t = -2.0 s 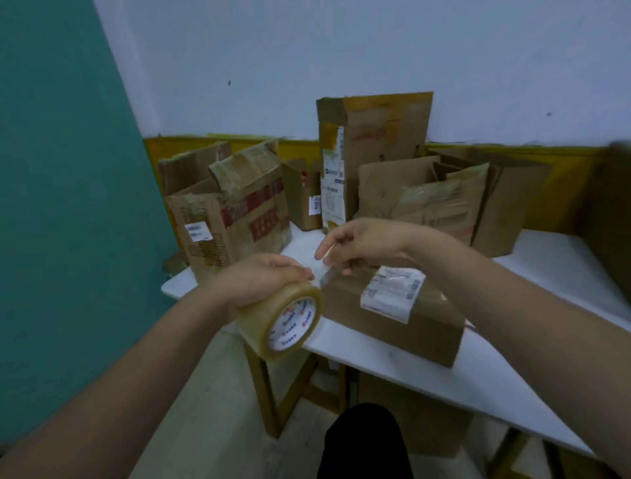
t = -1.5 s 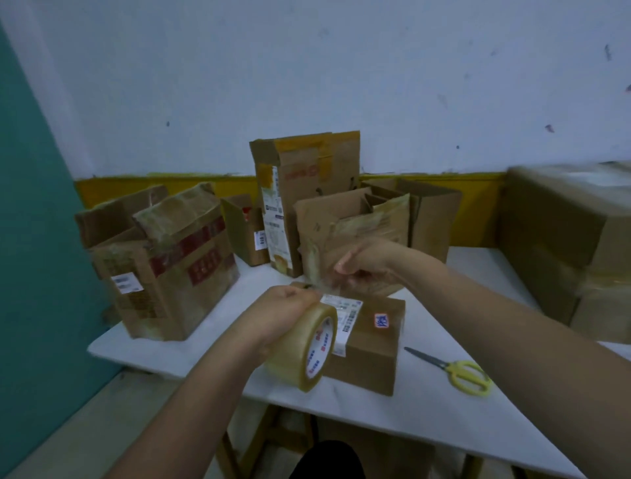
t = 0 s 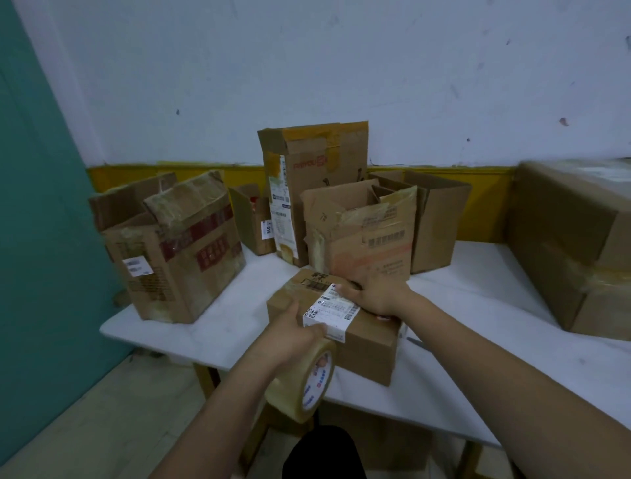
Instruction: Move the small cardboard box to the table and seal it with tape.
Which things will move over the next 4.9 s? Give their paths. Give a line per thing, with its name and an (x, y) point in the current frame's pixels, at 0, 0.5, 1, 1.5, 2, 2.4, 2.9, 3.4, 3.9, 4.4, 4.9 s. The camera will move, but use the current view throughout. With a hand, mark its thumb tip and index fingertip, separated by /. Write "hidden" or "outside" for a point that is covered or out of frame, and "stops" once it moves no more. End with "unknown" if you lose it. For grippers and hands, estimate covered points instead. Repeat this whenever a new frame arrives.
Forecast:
roll of clear packing tape: (304, 381) (349, 290) (387, 258) (362, 357) (370, 319) (360, 331) (341, 280) (363, 253) (402, 250) (379, 292) (388, 282)
small closed box with white label: (340, 324) (397, 325) (390, 317) (385, 307) (414, 308) (421, 275) (418, 287) (402, 320) (421, 330) (450, 317) (458, 317)
left hand: (325, 318)/(298, 288) (353, 233)/(357, 235) (389, 220)/(386, 224) (372, 302)/(353, 296) (374, 268)/(357, 264) (378, 276)/(371, 291) (311, 273)/(342, 270) (357, 254)/(350, 250) (391, 256)/(384, 247) (364, 287)/(357, 276) (385, 293)/(379, 282)
right hand: (336, 283)/(341, 277) (401, 283)/(399, 286) (415, 253)/(422, 277) (410, 252)/(417, 268) (413, 285)/(404, 250) (451, 246)/(437, 251) (456, 268)/(434, 287) (426, 289)/(409, 295) (426, 264)/(422, 289) (474, 277)/(462, 273) (439, 269)/(446, 282)

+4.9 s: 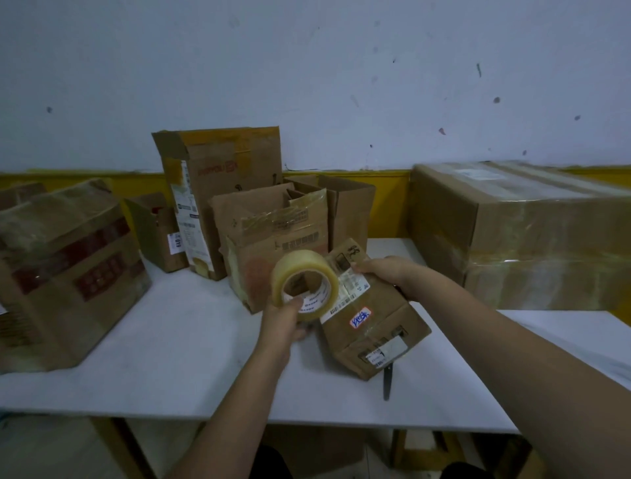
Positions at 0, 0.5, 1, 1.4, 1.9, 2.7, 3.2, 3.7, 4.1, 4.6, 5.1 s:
roll of clear packing tape: (305, 285) (299, 297) (256, 348) (253, 352) (297, 352) (356, 346) (346, 362) (349, 362) (348, 368) (347, 369) (322, 365)
small closed box with white label: (369, 311) (375, 291) (327, 309) (361, 302) stops
yellow-handled scissors: (388, 375) (388, 375) (388, 375) (386, 359) (452, 341) (349, 265) (351, 265) (441, 308) (400, 336) (399, 324) (386, 344)
left hand: (302, 298)/(296, 287) (303, 321)/(287, 285) (284, 301)/(277, 311) (280, 311)/(279, 324) (319, 314)/(322, 330) (369, 306)/(379, 319) (363, 320)/(373, 336) (361, 320)/(375, 327) (363, 323)/(374, 343) (361, 324)/(370, 336) (331, 320)/(336, 320)
right hand: (350, 268)/(358, 279) (378, 250)/(372, 268) (325, 265)/(323, 284) (382, 319)/(377, 320) (459, 338)/(463, 334) (345, 268)/(355, 265) (345, 265)/(352, 273) (441, 283)/(430, 336) (391, 324)/(401, 370) (402, 330)/(406, 345) (409, 341)/(416, 350)

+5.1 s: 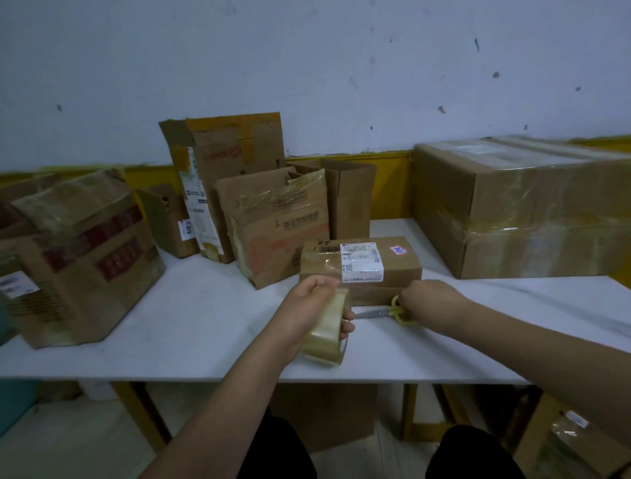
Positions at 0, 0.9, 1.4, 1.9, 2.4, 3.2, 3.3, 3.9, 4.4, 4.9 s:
roll of clear packing tape: (328, 327) (185, 445) (199, 425) (203, 407) stops
small closed box with white label: (360, 269) (360, 269) (360, 269) (360, 269) (356, 269) (375, 224) (376, 219) (384, 243) (592, 262) (623, 281)
left hand: (335, 286)/(340, 286) (212, 360)/(161, 358) (201, 346)/(154, 341) (195, 291)/(186, 289) (320, 256)/(322, 246) (349, 253)/(312, 233) (353, 252)/(304, 230) (369, 225)/(360, 208) (534, 248)/(506, 248) (553, 260)/(519, 282)
right hand: (412, 308)/(418, 315) (202, 338)/(216, 343) (222, 332)/(239, 300) (224, 339)/(221, 313) (362, 279)/(361, 262) (391, 226)/(406, 223) (391, 218)/(407, 209) (397, 228)/(398, 212) (619, 256)/outside (580, 273)/(606, 264)

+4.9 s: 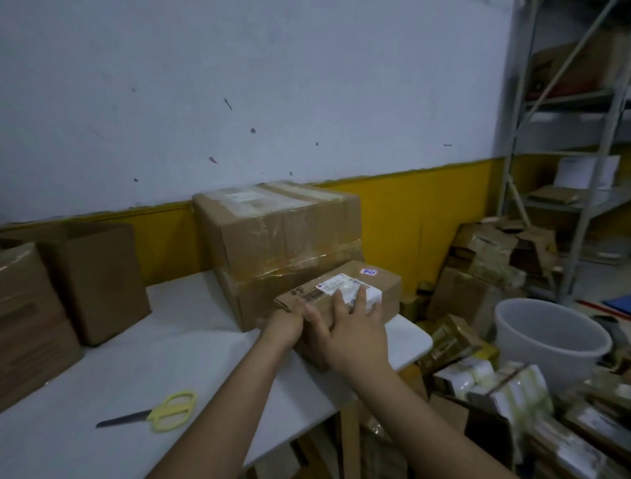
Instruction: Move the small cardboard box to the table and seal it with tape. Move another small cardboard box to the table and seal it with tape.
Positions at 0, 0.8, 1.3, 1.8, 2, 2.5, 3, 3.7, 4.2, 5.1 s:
small closed box with white label: (343, 301) (232, 327) stops
open box with torn flap and faded red print: (30, 326) (30, 326) (11, 349) outside outside outside outside outside stops
left hand: (305, 292)/(294, 317) outside outside outside outside outside outside outside outside outside
right hand: (314, 304)/(339, 286) (61, 317)/(63, 262) outside outside outside outside outside outside outside outside

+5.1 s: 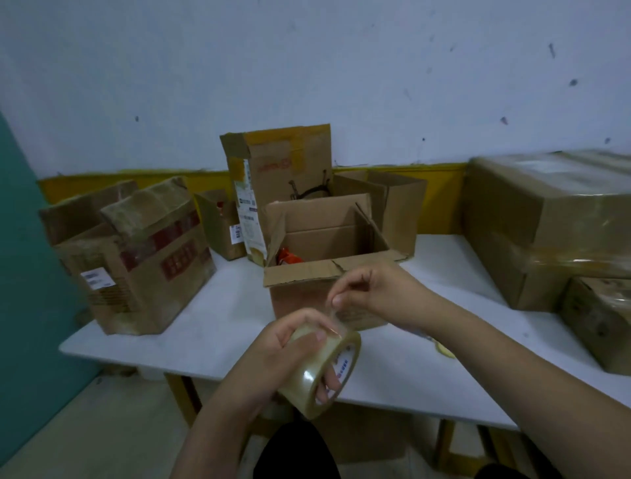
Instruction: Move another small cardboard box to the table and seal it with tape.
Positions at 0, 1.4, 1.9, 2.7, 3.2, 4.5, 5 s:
roll of clear packing tape: (321, 370) (374, 327) (358, 323) (363, 336) (360, 330) (352, 317) (355, 320)
left hand: (328, 326)/(340, 334) (348, 273)/(339, 274) (346, 283)/(349, 290) (340, 286)/(356, 291) (335, 290)/(354, 294) (379, 315)/(329, 288) (375, 308)/(344, 281)
right hand: (331, 298)/(326, 301) (353, 243)/(354, 253) (326, 246)/(325, 252) (321, 259)/(306, 262) (308, 259)/(326, 280) (303, 246)/(330, 269) (375, 309)/(335, 265)

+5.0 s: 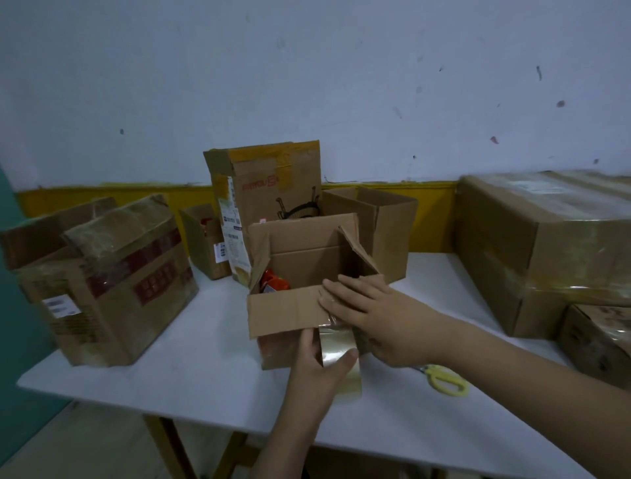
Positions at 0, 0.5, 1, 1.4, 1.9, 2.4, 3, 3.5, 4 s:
roll of clear packing tape: (340, 359) (339, 327) (341, 342) (329, 310) (314, 330) (321, 331) (321, 336) (325, 347) (314, 348)
yellow-handled scissors: (438, 376) (438, 376) (438, 376) (438, 376) (438, 376) (438, 376) (438, 376) (433, 373) (379, 331)
open box with torn flap and faded red print: (311, 296) (311, 295) (309, 294) (305, 290) (301, 286) stops
left hand: (363, 344)/(330, 311) (355, 301)/(325, 286) (340, 311)/(331, 305) (331, 285)/(311, 284) (306, 289)/(309, 323) (325, 290)/(323, 316) (325, 298)/(301, 297) (338, 309)/(326, 305) (322, 313)/(323, 310)
right hand: (363, 343)/(320, 295) (339, 283)/(316, 285) (316, 301)/(303, 289) (303, 256)/(307, 262) (290, 243)/(309, 245) (304, 267)/(301, 260) (357, 257)/(366, 257) (443, 374)/(456, 373) (386, 335)/(385, 323)

